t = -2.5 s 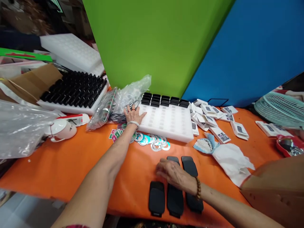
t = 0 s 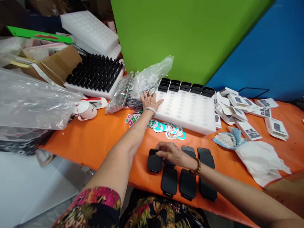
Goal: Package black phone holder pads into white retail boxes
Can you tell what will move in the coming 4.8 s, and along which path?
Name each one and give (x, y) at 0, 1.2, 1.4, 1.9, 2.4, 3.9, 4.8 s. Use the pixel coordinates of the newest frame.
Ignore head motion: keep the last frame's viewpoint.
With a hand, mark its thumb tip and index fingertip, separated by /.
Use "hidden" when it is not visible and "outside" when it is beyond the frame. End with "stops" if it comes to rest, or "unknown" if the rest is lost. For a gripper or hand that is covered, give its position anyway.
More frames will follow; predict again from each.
black phone holder pad: hidden (161, 117) (158, 145) stops
black phone holder pad: hidden hidden hidden hidden (179, 80) (141, 162) (141, 162)
black phone holder pad: hidden hidden hidden hidden hidden (169, 77) (148, 142)
left hand: (163, 99)/(156, 95) (162, 100)/(156, 95) (162, 99)/(156, 95) (161, 99)/(155, 94) (162, 99)/(156, 94) (162, 99)/(156, 94) (150, 148)/(149, 137)
right hand: (156, 153)/(156, 153) (166, 107)/(167, 109) (161, 137)/(161, 139) (178, 88)/(177, 87) (182, 80)/(181, 82) (176, 76)/(176, 77) (160, 153)/(157, 144)

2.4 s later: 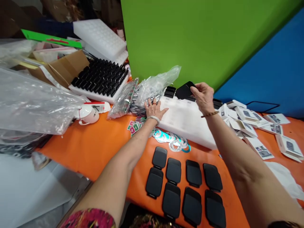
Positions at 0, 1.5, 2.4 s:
black phone holder pad: (185, 91) (141, 175) (141, 175)
black phone holder pad: hidden (176, 88) (150, 154)
left hand: (167, 109)/(160, 103) (166, 109)/(160, 103) (152, 161)/(151, 148)
right hand: (188, 91)/(187, 93) (183, 88)/(183, 89) (163, 169)/(160, 157)

